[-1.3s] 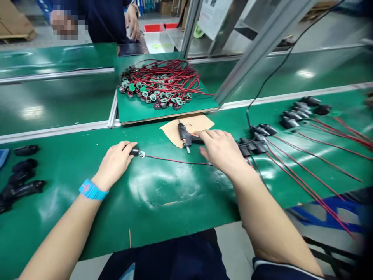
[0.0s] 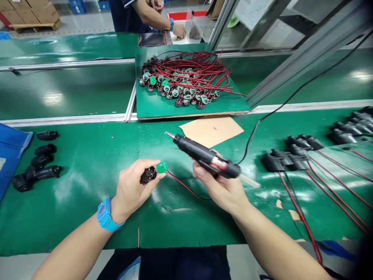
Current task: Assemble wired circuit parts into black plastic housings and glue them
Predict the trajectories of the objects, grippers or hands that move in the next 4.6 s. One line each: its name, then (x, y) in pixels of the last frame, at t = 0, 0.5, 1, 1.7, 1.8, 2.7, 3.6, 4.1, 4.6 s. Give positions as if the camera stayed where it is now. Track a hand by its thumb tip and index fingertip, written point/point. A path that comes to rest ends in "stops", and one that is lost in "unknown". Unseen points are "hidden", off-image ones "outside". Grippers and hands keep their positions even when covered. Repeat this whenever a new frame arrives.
black hot glue gun: (207, 157) (204, 179) (201, 181) (207, 141) stops
black housing with red wire: (148, 175) (142, 173) (142, 174) (142, 177) (142, 180) (156, 173) (152, 169) (157, 172) (163, 180)
left hand: (163, 174)/(159, 163) (154, 170)/(151, 160) (154, 172)/(151, 163) (157, 175)/(152, 165) (158, 176)/(153, 166) (162, 180)/(164, 165) (159, 171)/(162, 158) (164, 179)/(152, 149) (169, 186)/(154, 153)
right hand: (192, 169)/(192, 167) (193, 189)/(196, 184) (189, 186)/(201, 188) (215, 149)/(216, 136) (200, 155)/(202, 139) (177, 178)/(167, 173) (164, 181)/(164, 175) (162, 174)/(166, 176) (230, 133)/(237, 123)

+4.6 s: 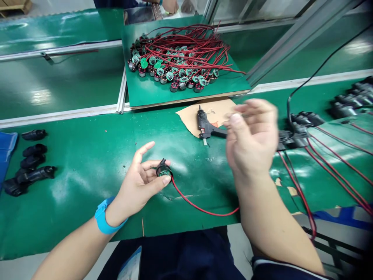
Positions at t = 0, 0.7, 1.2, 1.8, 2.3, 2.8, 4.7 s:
black housing with red wire: (163, 171) (158, 169) (153, 158) (276, 158) (272, 147) stops
left hand: (170, 177)/(152, 144) (169, 182)/(143, 138) (160, 166)/(152, 149) (270, 162)/(286, 151) (275, 159)/(263, 167) (272, 184)/(270, 182) (262, 186)/(266, 180)
right hand: (233, 115)/(240, 103) (301, 96)/(317, 112) (237, 216)/(216, 203) (349, 209)/(344, 195) outside/(364, 197) (307, 174)/(307, 172) unknown

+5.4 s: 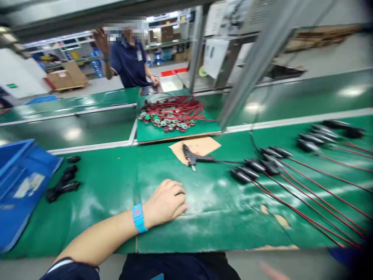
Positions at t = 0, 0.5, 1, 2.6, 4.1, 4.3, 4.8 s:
black plastic housing: hidden hidden hidden (144, 189) (153, 195) (152, 193) (151, 193)
round circuit part with red wire: hidden hidden hidden (162, 177) (153, 190) stops
bunch of black plastic housings: (66, 180) (63, 176) (69, 175) (101, 169) stops
left hand: (190, 209)/(187, 200) (67, 173)/(61, 165) (83, 168)/(85, 160) (152, 194)/(143, 186) (158, 201)/(156, 190) (157, 198)/(154, 186) (150, 197)/(152, 190)

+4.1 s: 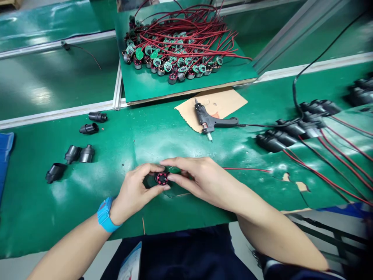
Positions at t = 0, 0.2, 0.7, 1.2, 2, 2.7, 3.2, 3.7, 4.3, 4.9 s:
black hot glue gun: (206, 120) (206, 120) (206, 120) (206, 120) (206, 120) (206, 120) (207, 119) (203, 138) (188, 155) (200, 140)
black plastic housing: (160, 180) (159, 177) (158, 178) (156, 181) (160, 180) (151, 174) (137, 175) (126, 171) stops
round circuit part with red wire: (163, 178) (160, 175) (159, 177) (157, 180) (164, 179) (151, 172) (141, 174) (129, 170) stops
left hand: (168, 186)/(163, 173) (166, 183)/(161, 168) (157, 184)/(158, 172) (160, 191)/(161, 174) (161, 185)/(166, 174) (154, 179)/(156, 169) (152, 171)/(147, 160) (145, 166)/(140, 157) stops
right hand: (171, 176)/(160, 164) (175, 173)/(171, 171) (158, 187)/(156, 173) (159, 190)/(154, 171) (163, 182)/(157, 169) (171, 171)/(169, 154) (228, 126)/(217, 111) (190, 150)/(196, 154) (180, 168)/(192, 169) (205, 141)/(202, 135)

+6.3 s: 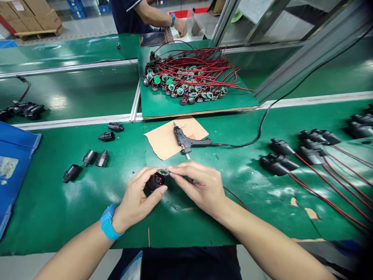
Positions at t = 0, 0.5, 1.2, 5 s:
left hand: (165, 186)/(165, 171) (165, 186)/(168, 170) (157, 179)/(163, 170) (75, 113)/(73, 112)
right hand: (175, 173)/(167, 171) (176, 183)/(165, 179) (170, 186)/(161, 180) unknown

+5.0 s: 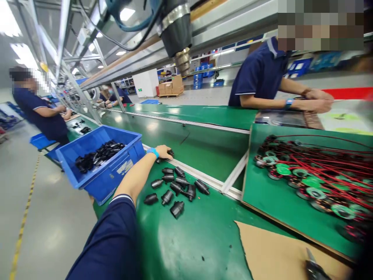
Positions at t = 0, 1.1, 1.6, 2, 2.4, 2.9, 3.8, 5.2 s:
bunch of black plastic housings: (165, 156) (162, 175) stops

